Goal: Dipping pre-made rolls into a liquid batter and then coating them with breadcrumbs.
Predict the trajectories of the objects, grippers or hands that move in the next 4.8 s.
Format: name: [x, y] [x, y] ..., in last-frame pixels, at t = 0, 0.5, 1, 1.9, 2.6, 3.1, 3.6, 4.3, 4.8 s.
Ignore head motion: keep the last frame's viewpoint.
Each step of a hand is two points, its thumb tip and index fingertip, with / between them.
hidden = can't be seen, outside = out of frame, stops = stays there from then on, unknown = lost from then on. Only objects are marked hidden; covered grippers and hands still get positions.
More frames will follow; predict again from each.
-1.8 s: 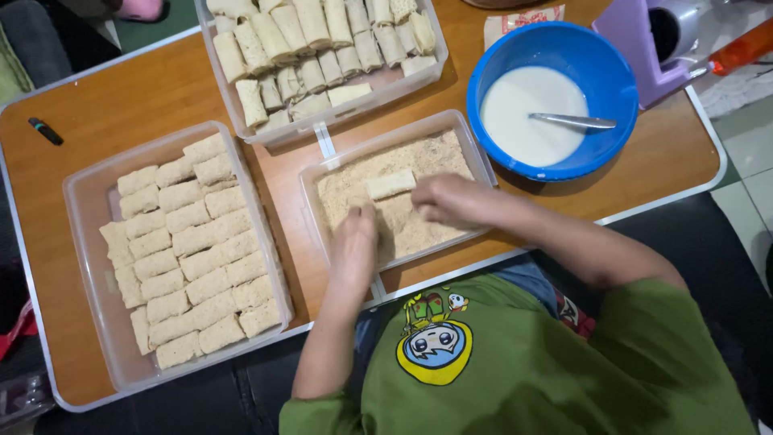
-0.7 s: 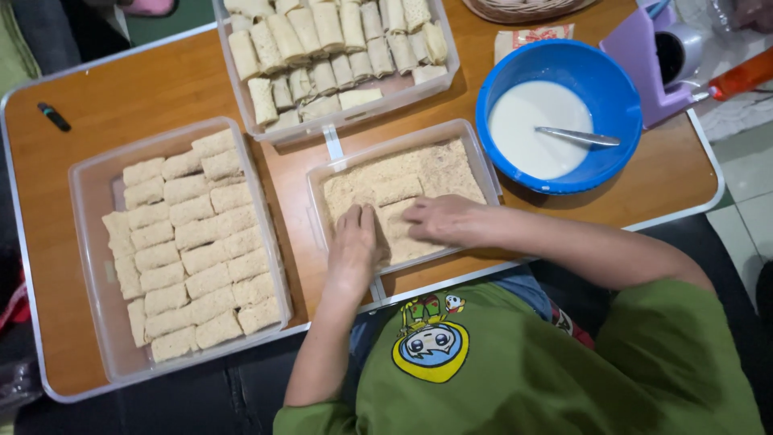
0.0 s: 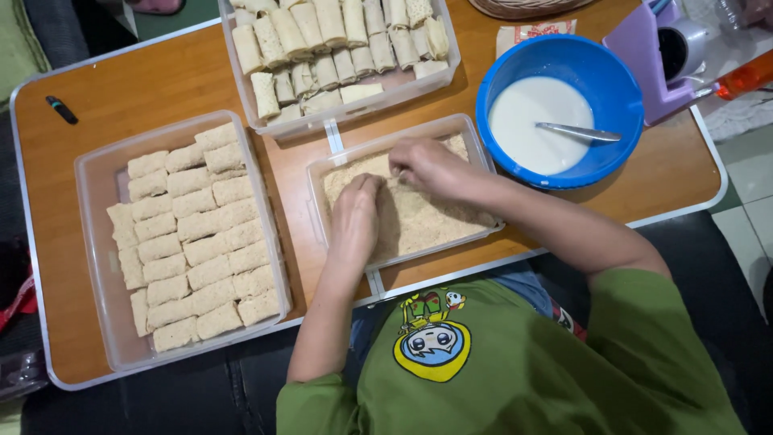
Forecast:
pale filled pastry roll: [397, 188] [397, 188] [398, 187] [398, 187] [398, 187] [398, 187] [398, 187] [396, 192] [404, 202]
left hand: [374, 195]/[381, 178] [363, 214]/[365, 193] [385, 249]/[375, 220] [355, 215]/[351, 170] [376, 239]/[373, 215] [376, 213]/[387, 182] [360, 214]/[368, 179] [386, 212]/[382, 181] [378, 243]/[363, 194]
right hand: [400, 176]/[398, 170] [387, 194]/[388, 188] [448, 221]/[443, 214] [373, 192]/[368, 190] [441, 235]/[431, 222] [407, 177]/[410, 177] [408, 182]/[410, 175] [415, 204]/[402, 182] [443, 222]/[428, 185]

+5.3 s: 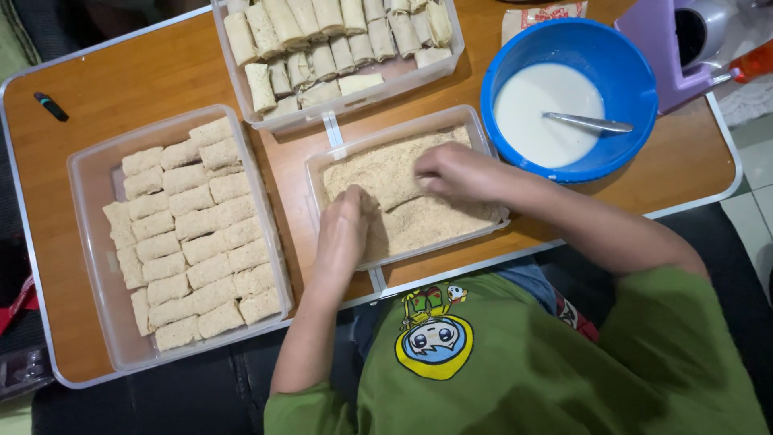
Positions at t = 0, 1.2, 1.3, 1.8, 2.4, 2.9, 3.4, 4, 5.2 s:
left hand: [369, 204]/[362, 203] [369, 227]/[372, 180] [362, 224]/[367, 206] [379, 216]/[385, 194] [376, 224]/[376, 199] [377, 226]/[372, 217] [370, 218]/[367, 188] [393, 258]/[372, 198] [376, 225]/[374, 204]
right hand: [426, 186]/[421, 177] [431, 175]/[427, 172] [448, 182]/[440, 179] [423, 186]/[416, 180] [433, 186]/[435, 183] [439, 199]/[447, 198] [393, 209]/[387, 208] [457, 236]/[445, 226] [424, 202]/[426, 197]

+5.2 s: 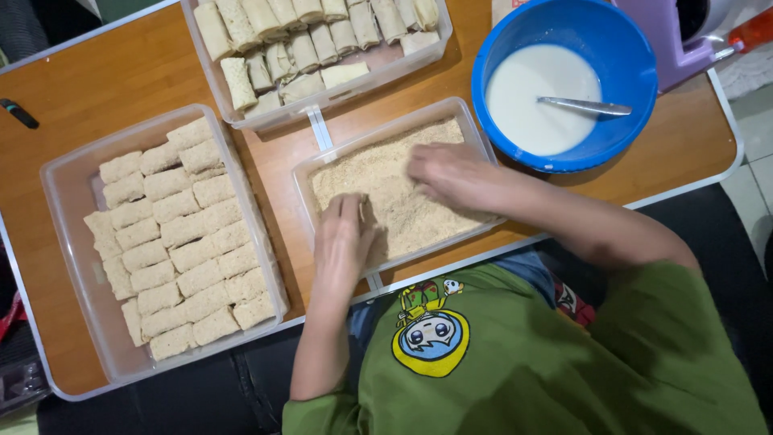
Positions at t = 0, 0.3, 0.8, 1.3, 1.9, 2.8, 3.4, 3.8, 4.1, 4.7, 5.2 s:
left hand: [368, 218]/[364, 196] [370, 238]/[365, 212] [365, 206]/[369, 188] [377, 215]/[372, 193] [347, 222]/[353, 179] [367, 209]/[369, 191] [360, 208]/[358, 178] [371, 234]/[361, 185] [381, 239]/[367, 215] [380, 219]/[374, 195] [384, 220]/[374, 197]
right hand: [417, 192]/[419, 186] [468, 205]/[453, 196] [407, 192]/[407, 187] [413, 188]/[415, 182] [382, 218]/[372, 216] [399, 193]/[396, 186] [375, 209]/[364, 203] [424, 173]/[416, 165] [456, 221]/[444, 202] [406, 182]/[403, 180] [415, 181]/[414, 175]

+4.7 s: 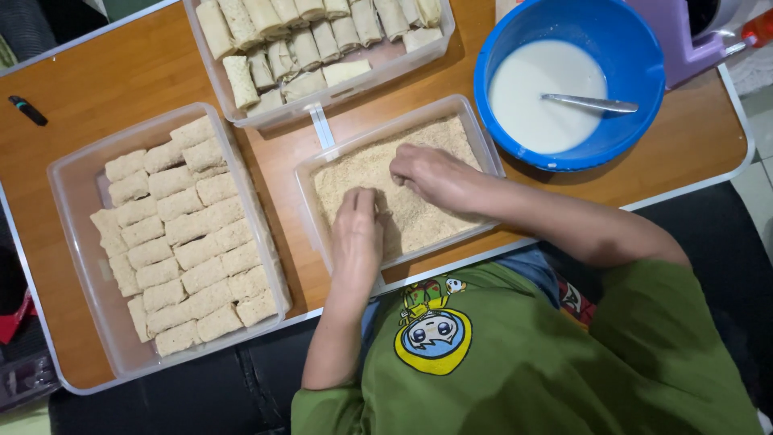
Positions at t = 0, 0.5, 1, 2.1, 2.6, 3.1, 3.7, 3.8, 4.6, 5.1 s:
left hand: [379, 218]/[373, 195] [384, 219]/[374, 197] [385, 243]/[367, 204] [356, 216]/[355, 190] [381, 228]/[373, 214] [386, 221]/[371, 189] [377, 226]/[358, 189] [375, 229]/[357, 196] [363, 217]/[346, 185] [373, 236]/[357, 208]
right hand: [405, 180]/[403, 178] [414, 179]/[413, 174] [441, 236]/[419, 236] [399, 216]/[386, 208] [450, 186]/[437, 185] [411, 205]/[396, 169] [436, 215]/[417, 194] [433, 207]/[430, 201] [408, 185]/[385, 150] [436, 203]/[430, 196]

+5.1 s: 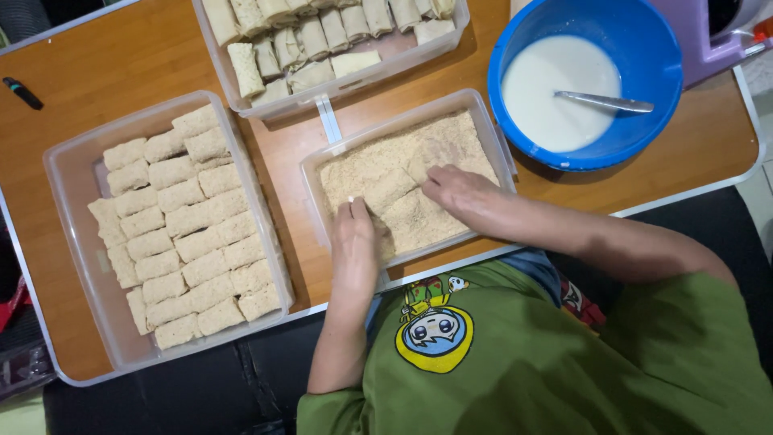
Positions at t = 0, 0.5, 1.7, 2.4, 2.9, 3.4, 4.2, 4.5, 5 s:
left hand: [378, 232]/[363, 203] [379, 220]/[363, 186] [365, 211]/[353, 178] [387, 233]/[360, 179] [388, 229]/[367, 192] [369, 219]/[359, 188] [374, 226]/[365, 200] [375, 225]/[359, 197] [358, 212]/[351, 185]
right hand: [443, 199]/[437, 193] [423, 190]/[393, 160] [386, 214]/[371, 206] [420, 170]/[393, 154] [452, 208]/[440, 200] [406, 180]/[400, 171] [435, 199]/[435, 190] [441, 202]/[441, 199] [383, 200]/[378, 199]

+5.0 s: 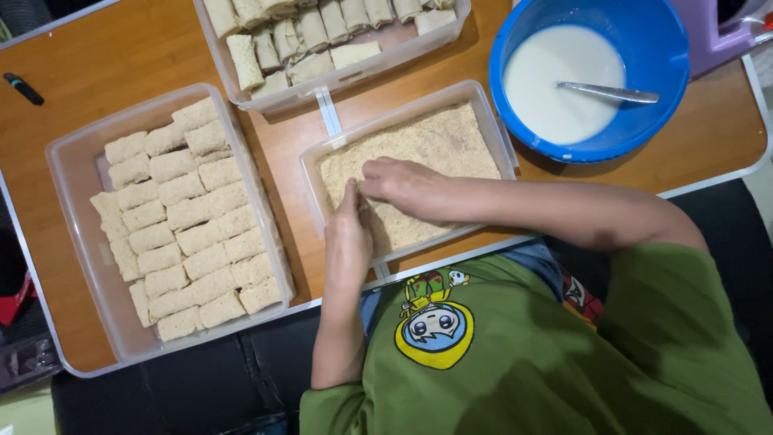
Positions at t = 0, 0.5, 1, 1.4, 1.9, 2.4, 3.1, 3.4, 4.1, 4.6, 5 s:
pale filled pastry roll: [392, 187] [392, 187] [392, 187] [391, 189] [409, 204] [398, 188] [386, 198] [397, 188] [407, 196] [408, 187] [387, 202]
left hand: [357, 207]/[350, 179] [359, 202]/[353, 177] [366, 210]/[351, 178] [373, 208]/[360, 176] [387, 223]/[386, 197] [386, 230]/[366, 189] [383, 220]/[367, 184] [383, 213]/[369, 179] [398, 211]/[389, 190] [394, 203]/[389, 177] [378, 207]/[377, 190]
right hand: [383, 194]/[378, 194] [404, 183]/[400, 182] [432, 183]/[446, 187] [413, 188]/[397, 157] [428, 210]/[417, 193] [449, 205]/[448, 203] [391, 200]/[393, 201] [417, 193]/[410, 177] [419, 209]/[409, 185] [437, 191]/[416, 169] [438, 188]/[429, 174]

